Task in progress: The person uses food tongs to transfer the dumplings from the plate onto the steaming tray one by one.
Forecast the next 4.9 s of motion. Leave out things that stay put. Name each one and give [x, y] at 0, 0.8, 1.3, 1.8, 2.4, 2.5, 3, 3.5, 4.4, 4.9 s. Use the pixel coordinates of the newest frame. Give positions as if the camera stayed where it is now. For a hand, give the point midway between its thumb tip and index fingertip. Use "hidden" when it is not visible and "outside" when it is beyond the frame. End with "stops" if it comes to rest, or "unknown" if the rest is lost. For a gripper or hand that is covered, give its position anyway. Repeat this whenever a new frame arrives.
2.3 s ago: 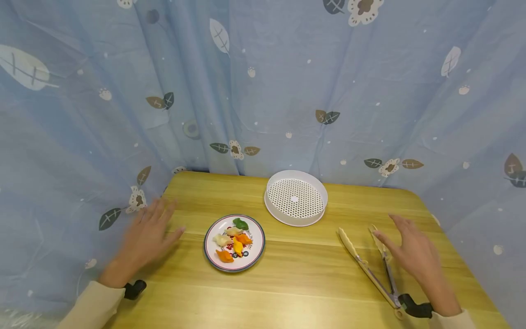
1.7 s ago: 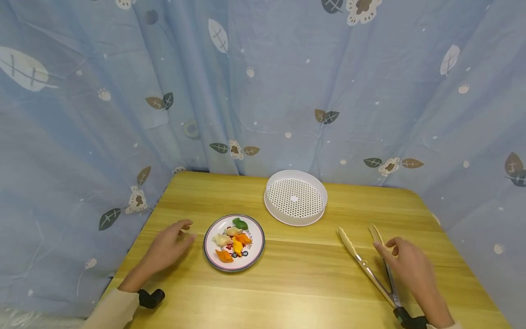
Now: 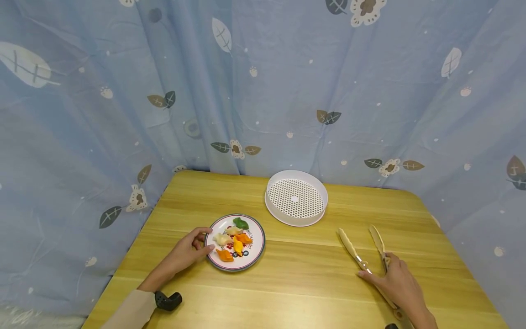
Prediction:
metal tongs with cream tips: [373, 260] [372, 257] [368, 248] [356, 242] [338, 239] [334, 238] [318, 238] [305, 236] [281, 237] [274, 234]
right hand: [373, 263] [373, 259] [368, 251] [354, 252] [338, 242] [335, 241] [317, 244] [305, 244] [284, 245] [277, 243]

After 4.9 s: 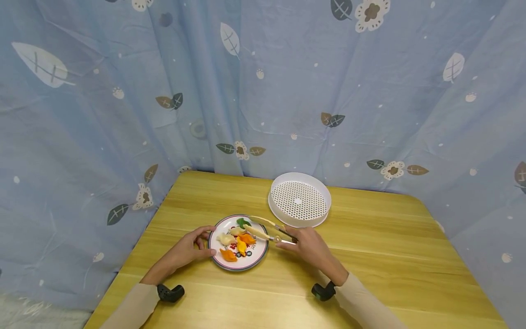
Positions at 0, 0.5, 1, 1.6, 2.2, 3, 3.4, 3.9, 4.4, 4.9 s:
metal tongs with cream tips: [277, 234] [274, 233] [273, 233] [279, 231] [293, 223] [314, 212] [322, 210] [323, 208] [324, 205] [322, 201]
green dumpling: [243, 223] [243, 223] [243, 223] [249, 217] [264, 204] [287, 191] [297, 190] [302, 190] [304, 188] [305, 187]
right hand: [280, 243] [278, 244] [275, 242] [280, 240] [293, 228] [314, 215] [321, 213] [324, 215] stops

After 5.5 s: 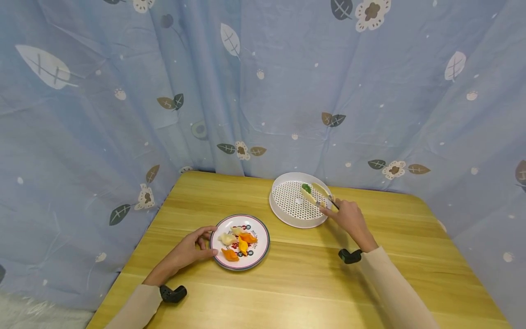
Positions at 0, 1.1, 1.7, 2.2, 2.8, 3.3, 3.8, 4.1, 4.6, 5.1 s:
metal tongs with cream tips: [324, 201] [308, 217] [292, 233] [285, 244] [281, 247] [280, 247] [282, 247] [286, 245] [292, 239] [305, 223]
orange dumpling: [248, 238] [248, 238] [248, 238] [248, 238] [248, 238] [248, 237] [250, 236] [253, 234] [261, 223] [276, 203]
right hand: [327, 212] [307, 224] [293, 240] [288, 253] [284, 257] [283, 257] [285, 257] [287, 253] [293, 245] [307, 227]

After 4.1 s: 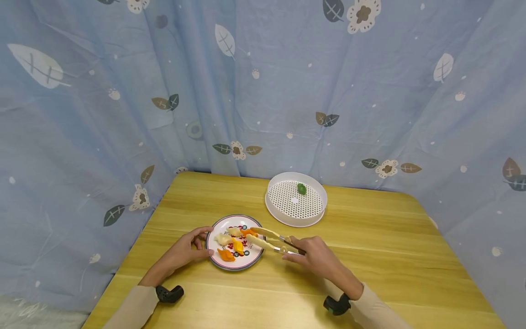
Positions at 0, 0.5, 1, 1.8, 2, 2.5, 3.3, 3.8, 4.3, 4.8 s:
metal tongs with cream tips: [282, 244] [287, 237] [300, 222] [313, 205] [314, 203] [311, 198] [309, 197] [310, 198] [303, 214] [294, 229]
orange dumpling: [249, 233] [256, 222] [272, 202] [290, 186] [293, 184] [292, 184] [292, 186] stops
right hand: [283, 252] [289, 243] [302, 226] [315, 209] [316, 206] [311, 206] [312, 207] [310, 204] [305, 217] [295, 234]

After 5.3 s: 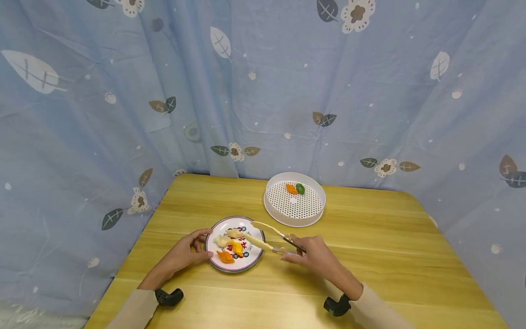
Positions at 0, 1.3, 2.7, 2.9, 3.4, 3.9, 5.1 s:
metal tongs with cream tips: [280, 243] [266, 257] [286, 229] [291, 224] [298, 216] [301, 205] [296, 196]
yellow dumpling: [238, 249] [236, 247] [258, 210] [263, 205] [271, 197] [279, 187] [280, 186]
right hand: [282, 251] [270, 268] [288, 235] [292, 230] [297, 219] [301, 208] [295, 201]

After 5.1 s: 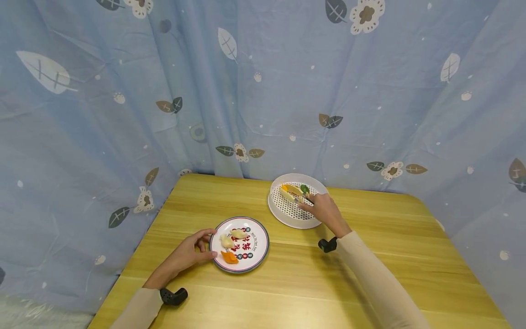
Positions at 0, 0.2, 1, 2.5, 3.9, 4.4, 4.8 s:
metal tongs with cream tips: [301, 197] [301, 197] [295, 206] [271, 240] [269, 242] [276, 238] [281, 231]
beige dumpling: [238, 234] [238, 234] [238, 234] [238, 234] [238, 232] [245, 226] [251, 218]
right hand: [299, 203] [300, 202] [294, 209] [272, 247] [269, 247] [275, 245] [283, 242]

